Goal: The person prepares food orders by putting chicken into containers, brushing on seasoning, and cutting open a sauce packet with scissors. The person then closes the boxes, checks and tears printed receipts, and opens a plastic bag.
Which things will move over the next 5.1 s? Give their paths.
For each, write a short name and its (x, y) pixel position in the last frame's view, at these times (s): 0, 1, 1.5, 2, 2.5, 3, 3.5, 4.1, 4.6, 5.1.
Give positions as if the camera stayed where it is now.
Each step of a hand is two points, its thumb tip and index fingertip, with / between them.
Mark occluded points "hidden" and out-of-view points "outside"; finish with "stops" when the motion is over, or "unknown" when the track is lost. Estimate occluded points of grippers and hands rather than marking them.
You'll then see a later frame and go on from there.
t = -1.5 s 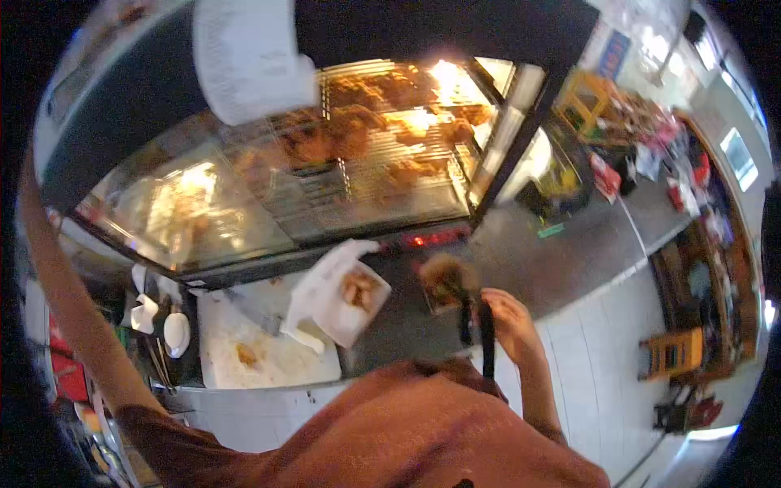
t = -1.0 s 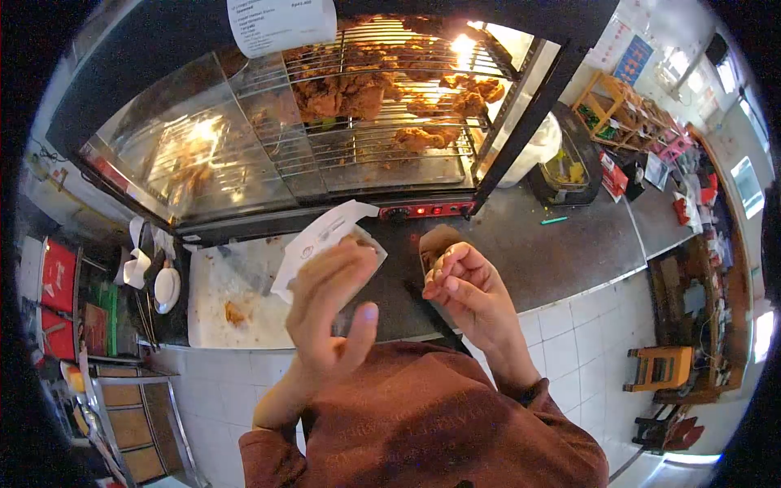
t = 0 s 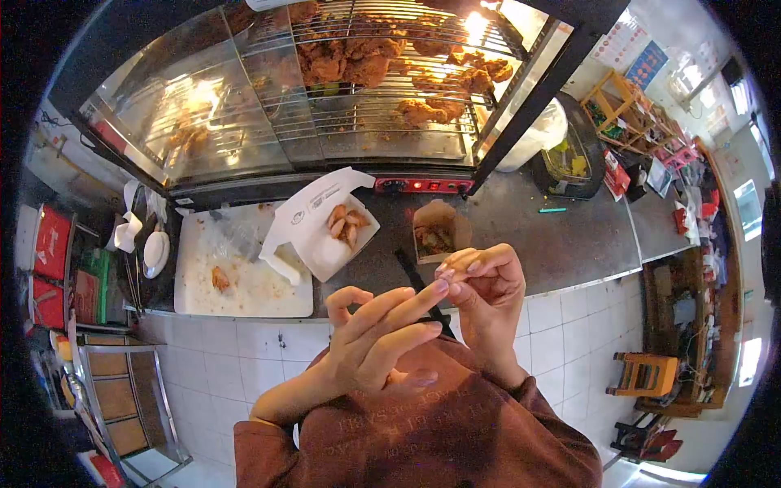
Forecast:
left hand: (442, 369)/(424, 325) (435, 332)/(413, 318) (447, 377)/(426, 333) (446, 397)/(433, 334) (434, 407)/(435, 325) (344, 357)/(397, 278) (354, 300)/(336, 282) (334, 365)/(341, 355) (313, 394)/(324, 401) (282, 278)/(282, 284)
right hand: (446, 288)/(469, 272) (468, 281)/(490, 257) (454, 290)/(479, 269) (461, 298)/(494, 287) (457, 295)/(493, 289) (419, 276)/(450, 278) (403, 291)/(419, 264) (420, 348)/(415, 342) (461, 360)/(463, 363) (474, 236)/(480, 239)

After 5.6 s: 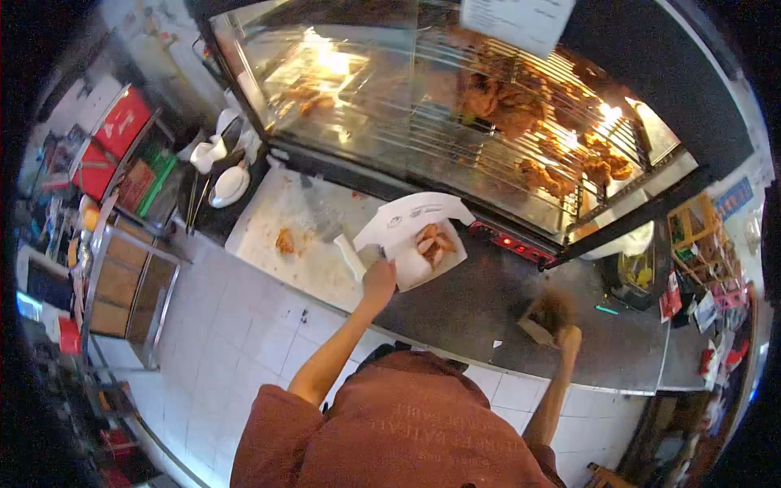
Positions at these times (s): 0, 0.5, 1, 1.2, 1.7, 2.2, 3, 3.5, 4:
orange and white takeaway box: (421, 250) (421, 250) (421, 250) (421, 250) (421, 250) (421, 250) (421, 250) (422, 254) (459, 314)
small brown paper box: (547, 318) (568, 323) (568, 323) (568, 323) (568, 323) (568, 323) (568, 323) (568, 324) (606, 328)
clear plastic glove: (320, 209) (315, 223) (289, 236) (289, 227) (598, 113) (511, 332) (315, 188) stops
small fried chicken piece: (286, 242) (286, 242) (293, 235) (291, 233) (599, 104) hidden hidden hidden hidden
sliding glass warmer door: (348, 95) (348, 95) (348, 95) (348, 95) (348, 95) (377, 88) (532, 139) stops
left hand: (397, 261)/(386, 270) (310, 218)/(305, 215) (281, 319)/(278, 314) (264, 346)/(263, 343) (332, 230)/(335, 215) (491, 112)/(464, 71) (347, 214)/(353, 227) (386, 276)/(378, 264) (423, 336)/(416, 324)
right hand: (559, 327)/(560, 331) (419, 275)/(413, 265) (285, 243)/(286, 237) (292, 247)/(290, 241) (576, 111)/(617, 101) (497, 340)/(506, 331) (387, 259)/(383, 251) (583, 324)/(592, 329) (619, 339)/(619, 345)

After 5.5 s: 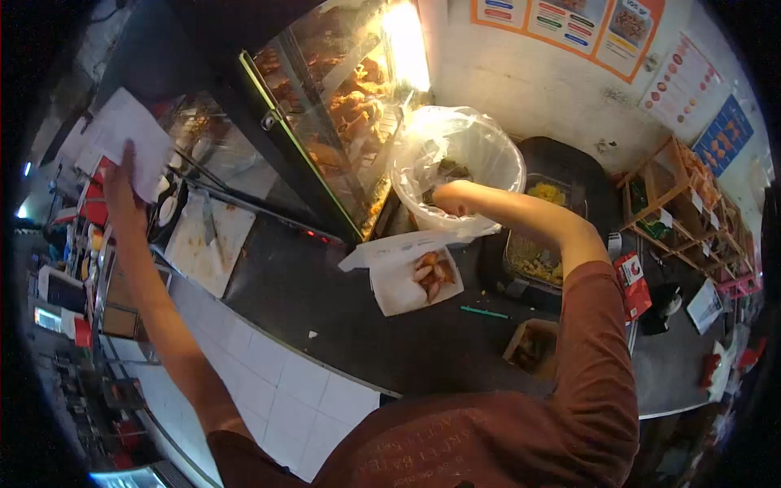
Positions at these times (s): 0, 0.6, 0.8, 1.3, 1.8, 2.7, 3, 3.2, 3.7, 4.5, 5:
printed order receipt: (126, 143) (326, 278) (391, 284) (507, 329) (626, 344) (609, 356) stops
clear packet of dark sauce: hidden hidden hidden hidden (661, 208) (682, 243) (670, 242) stops
black-handled scissors: hidden hidden hidden (657, 263) (657, 263) (657, 263) (657, 263) (657, 263) (660, 268) (703, 283) (685, 279)
left hand: (127, 145)/(131, 145) (285, 259)/(313, 251) (339, 263)/(360, 254) (482, 325)/(476, 309) (622, 348)/(619, 338) (679, 250)/(676, 251) (667, 256)/(663, 254) (669, 255)/(666, 251) (669, 255)/(662, 249) stops
right hand: (451, 219)/(452, 217) (503, 234)/(506, 232) (438, 314)/(437, 300) (667, 287)/(667, 280) (671, 204)/(676, 195) (685, 264)/(686, 258) (669, 271)/(672, 269) (661, 284)/(662, 273) (665, 281)/(666, 269) (699, 292)/(701, 288) (690, 287)/(686, 296)

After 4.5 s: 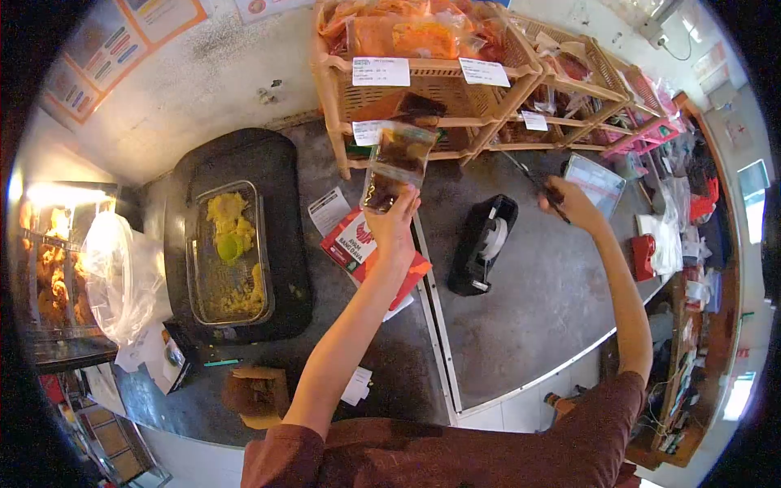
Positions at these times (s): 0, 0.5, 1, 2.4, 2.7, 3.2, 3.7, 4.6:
clear packet of dark sauce: (395, 168) (393, 168) (391, 168) (391, 166) (388, 166) (379, 163) (378, 163) (204, 394)
black-handled scissors: (541, 187) (468, 212) (452, 200) (444, 200) (441, 201) (445, 199) (438, 209) (427, 225)
left hand: (411, 189)/(393, 181) (405, 191)/(381, 182) (401, 190)/(374, 180) (394, 190)/(377, 177) (391, 190)/(377, 179) (382, 187)/(369, 175) (384, 191)/(376, 179) (213, 418)/(197, 396)
right hand: (536, 205)/(544, 194) (480, 226)/(492, 236) (460, 215)/(471, 213) (444, 207)/(477, 222) (438, 208)/(466, 217) (455, 218)/(474, 223) (444, 187)/(456, 187) (430, 191)/(437, 182)

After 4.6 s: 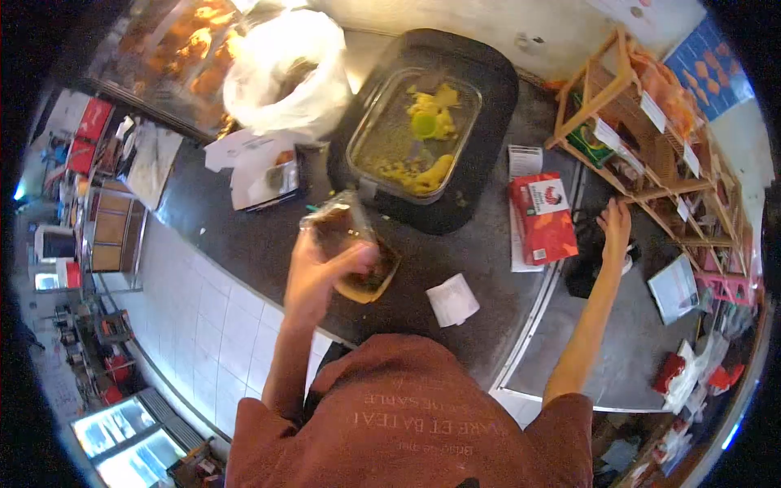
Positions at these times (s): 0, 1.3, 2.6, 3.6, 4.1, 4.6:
orange and white takeaway box: (264, 172) (264, 172) (264, 172) (264, 172) (258, 210) (268, 233)
clear packet of dark sauce: (340, 224) (273, 215) (273, 215) (273, 215) (273, 215) hidden
green pen: (311, 209) (476, 317) (470, 333) (480, 317) stops
left hand: (368, 250)/(347, 220) (211, 231)/(209, 219) (428, 340)/(441, 302) (399, 340)/(410, 323) (217, 199)/(209, 186) (229, 233)/(232, 223)
right hand: (614, 201)/(615, 200) (431, 313)/(449, 324) (459, 333)/(463, 328) (484, 316)/(497, 308) (269, 190)/(271, 175) (277, 251)/(285, 240)

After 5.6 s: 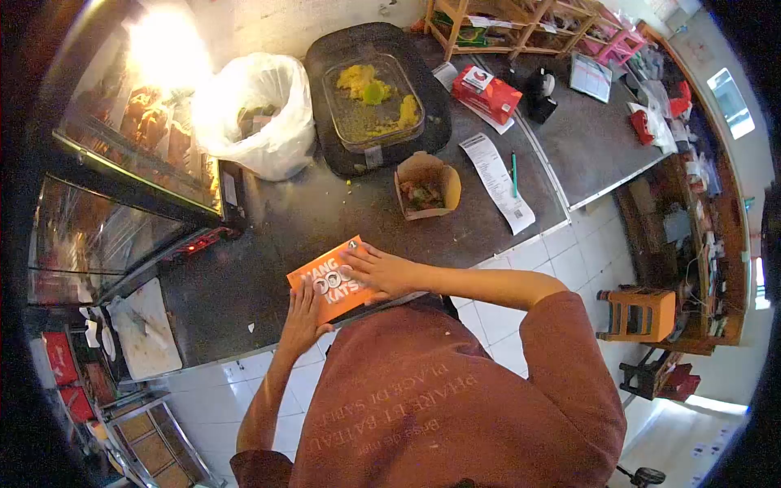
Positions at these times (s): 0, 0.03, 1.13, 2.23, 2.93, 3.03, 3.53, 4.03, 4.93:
orange and white takeaway box: (333, 281) (333, 279) (370, 241) (352, 241) stops
small brown paper box: (427, 187) (427, 187) (427, 187) (427, 187) (438, 190) (439, 191) (449, 201) (442, 200) (443, 196)
left hand: (332, 323)/(313, 284) (333, 325)/(316, 284) (386, 269)/(374, 246) (374, 269)/(368, 247) (419, 184)/(410, 178) (430, 188)/(413, 181) (441, 217)/(422, 195) (421, 203)/(424, 184) (473, 211)/(449, 192)
right hand: (365, 302)/(343, 268) (365, 301)/(343, 268) (553, 96)/(551, 109) (379, 256)/(391, 262) (457, 184)/(457, 168) (449, 186)/(459, 160) (479, 216)/(475, 199) (448, 196)/(447, 196) (458, 183)/(461, 179)

